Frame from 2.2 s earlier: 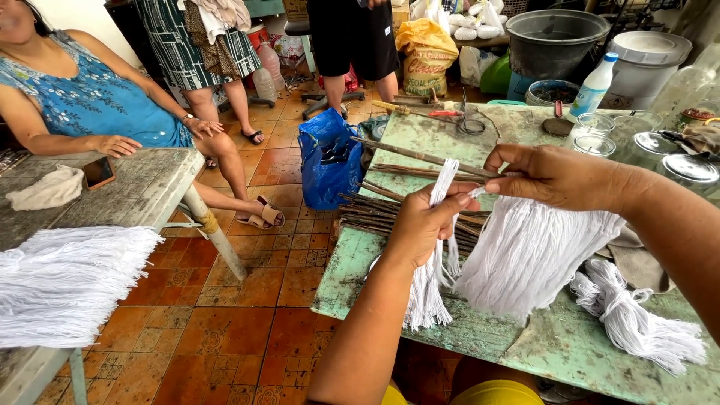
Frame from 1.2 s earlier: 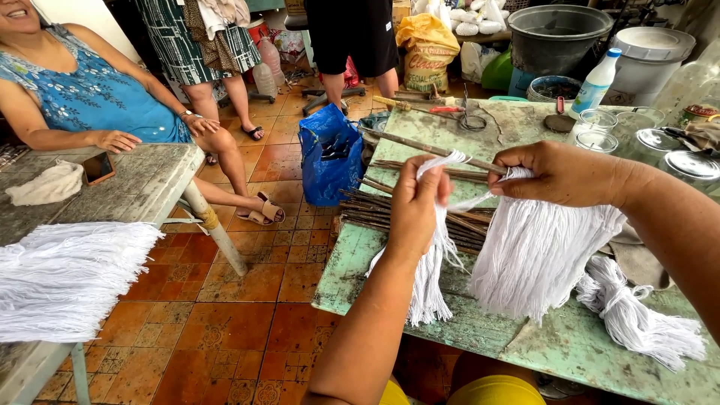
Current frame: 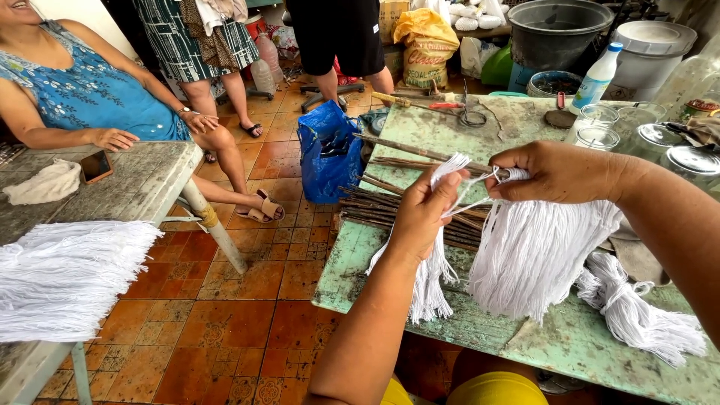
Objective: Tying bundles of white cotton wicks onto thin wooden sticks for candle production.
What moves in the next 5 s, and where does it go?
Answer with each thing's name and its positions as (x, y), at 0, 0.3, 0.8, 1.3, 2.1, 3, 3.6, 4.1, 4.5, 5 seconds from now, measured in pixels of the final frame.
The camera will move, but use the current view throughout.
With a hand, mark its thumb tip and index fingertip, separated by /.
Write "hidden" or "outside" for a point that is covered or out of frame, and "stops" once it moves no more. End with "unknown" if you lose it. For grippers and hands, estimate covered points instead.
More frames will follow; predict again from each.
wooden stick hung with a large bundle of white wicks: (533, 236) (534, 237) (534, 234) (531, 232) (552, 257) (536, 266) (541, 252) (574, 271) (622, 271) (637, 298)
small bundle of white wicks: (447, 175) (450, 177) (442, 175) (441, 174) (418, 215) (446, 200) (456, 192) (463, 211) (489, 226) (528, 221)
left hand: (455, 178)/(466, 179) (467, 187)/(466, 183) (465, 187)/(468, 182) (470, 187)/(474, 188) (390, 256)/(396, 260) (462, 208)/(456, 213) (463, 202)/(467, 196) (473, 219)/(484, 221) (464, 300)/(468, 305) (550, 229)/(548, 185)
right hand: (493, 197)/(500, 198) (491, 197)/(497, 200) (489, 187)/(503, 192) (487, 185)/(495, 187) (500, 200)/(470, 171) (489, 207)/(472, 190) (491, 203)/(490, 209) (524, 213)/(516, 226) (598, 210)/(570, 197) (589, 237)/(567, 203)

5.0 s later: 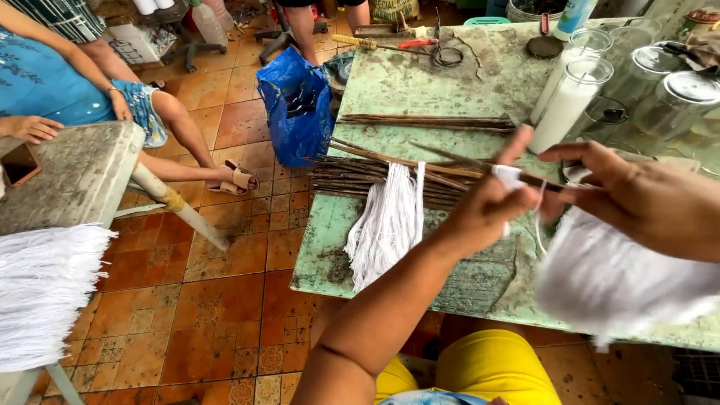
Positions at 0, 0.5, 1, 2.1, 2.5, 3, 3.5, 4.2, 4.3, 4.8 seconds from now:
wooden stick hung with a large bundle of white wicks: (624, 259) (563, 264) (570, 252) (529, 251) (498, 267) (505, 261) (503, 260) (501, 266) stops
small bundle of white wicks: (506, 186) (465, 208) (508, 216) (444, 201) (436, 215) (427, 197) (424, 213) (434, 216) stops
thin wooden stick: hidden hidden (421, 121) (428, 140) (423, 174) (405, 151) (288, 165) (266, 159) (270, 156) (282, 151)
left hand: (530, 197)/(528, 138) (425, 144)/(430, 135) (419, 128)/(423, 119) (453, 170)/(456, 170) (441, 198)/(440, 205) (402, 220)/(401, 206) (295, 203)/(303, 200) (271, 151)/(273, 145) (275, 149)/(277, 144) (295, 147)/(297, 142)
right hand: (574, 196)/(549, 156) (543, 218)/(521, 188) (563, 211)/(541, 191) (483, 190)/(473, 185) (453, 218)/(453, 211) (461, 198)/(437, 176) (472, 156)/(433, 173) (475, 158)/(459, 197) (474, 181)/(447, 195) (461, 191)/(433, 193)

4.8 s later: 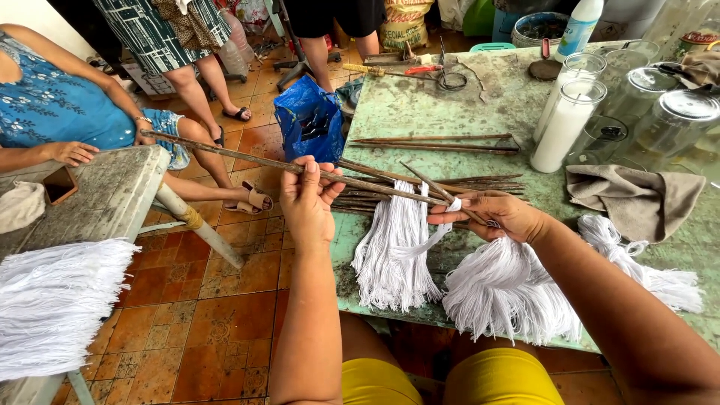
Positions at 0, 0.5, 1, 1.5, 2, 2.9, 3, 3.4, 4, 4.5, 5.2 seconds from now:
wooden stick hung with a large bundle of white wicks: (509, 278) (512, 270) (511, 282) (504, 293) (522, 290) (529, 270) (504, 261) (453, 218) (453, 221) (462, 176) (477, 238)
small bundle of white wicks: (441, 231) (461, 218) (457, 231) (348, 192) (377, 210) (398, 223) hidden hidden hidden hidden hidden
thin wooden stick: (297, 168) (375, 210) (452, 201) (350, 96) (395, 174) (432, 187) hidden hidden hidden hidden hidden
left hand: (309, 165)/(311, 160) (363, 206)/(366, 208) (422, 234)/(407, 215) (332, 175)/(324, 148) (378, 183)/(388, 175) (399, 254)/(403, 236) (375, 238)/(383, 231) (372, 194)/(377, 190) (429, 174)/(418, 157) (439, 232)/(439, 230) (467, 195)/(455, 182)
right hand: (465, 206)/(438, 207) (476, 195)/(469, 198) (461, 187)/(449, 216) (429, 247)/(416, 234) (424, 289)/(410, 280) (423, 249)/(429, 225) (465, 236)/(463, 186) (531, 201)/(507, 183) (424, 189)/(440, 161) (447, 118)/(452, 98) (468, 188)/(467, 176)

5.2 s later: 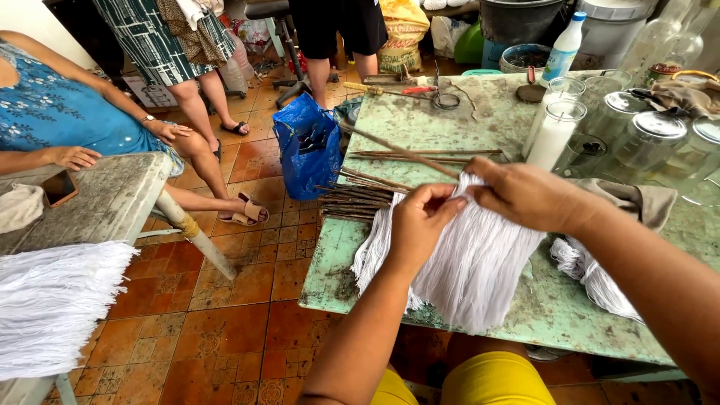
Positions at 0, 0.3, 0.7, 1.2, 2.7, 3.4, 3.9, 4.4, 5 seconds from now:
wooden stick hung with a large bundle of white wicks: (478, 242) (492, 253) (488, 254) (492, 254) (487, 283) (483, 288) (491, 283) (492, 282) (496, 271)
left hand: (469, 202)/(457, 190) (453, 218)/(448, 210) (429, 202)/(434, 202) (458, 205)/(450, 205) (438, 213)/(448, 215) (395, 260)/(401, 251) (438, 245)/(430, 222) (451, 233)/(449, 230) (452, 225)/(449, 217)
right hand: (470, 195)/(469, 185) (464, 216)/(464, 200) (469, 214)/(465, 197) (468, 212)/(462, 196) (463, 237)/(452, 229) (455, 226)/(451, 229) (453, 223)/(460, 228) (456, 226)/(459, 225) (448, 210)/(452, 213)

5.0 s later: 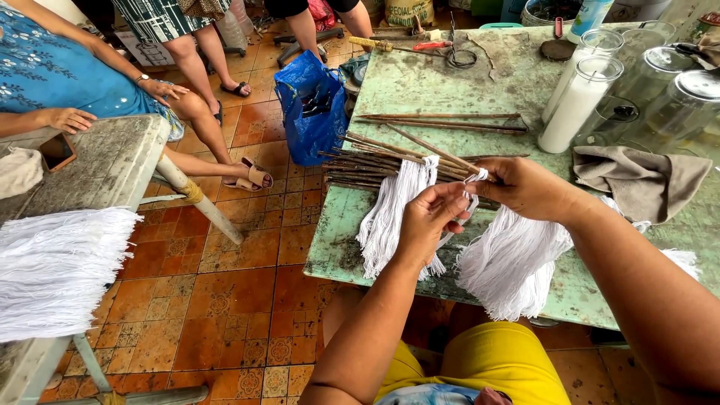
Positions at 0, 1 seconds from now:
left hand: (466, 198)/(462, 190) (455, 184)/(456, 180)

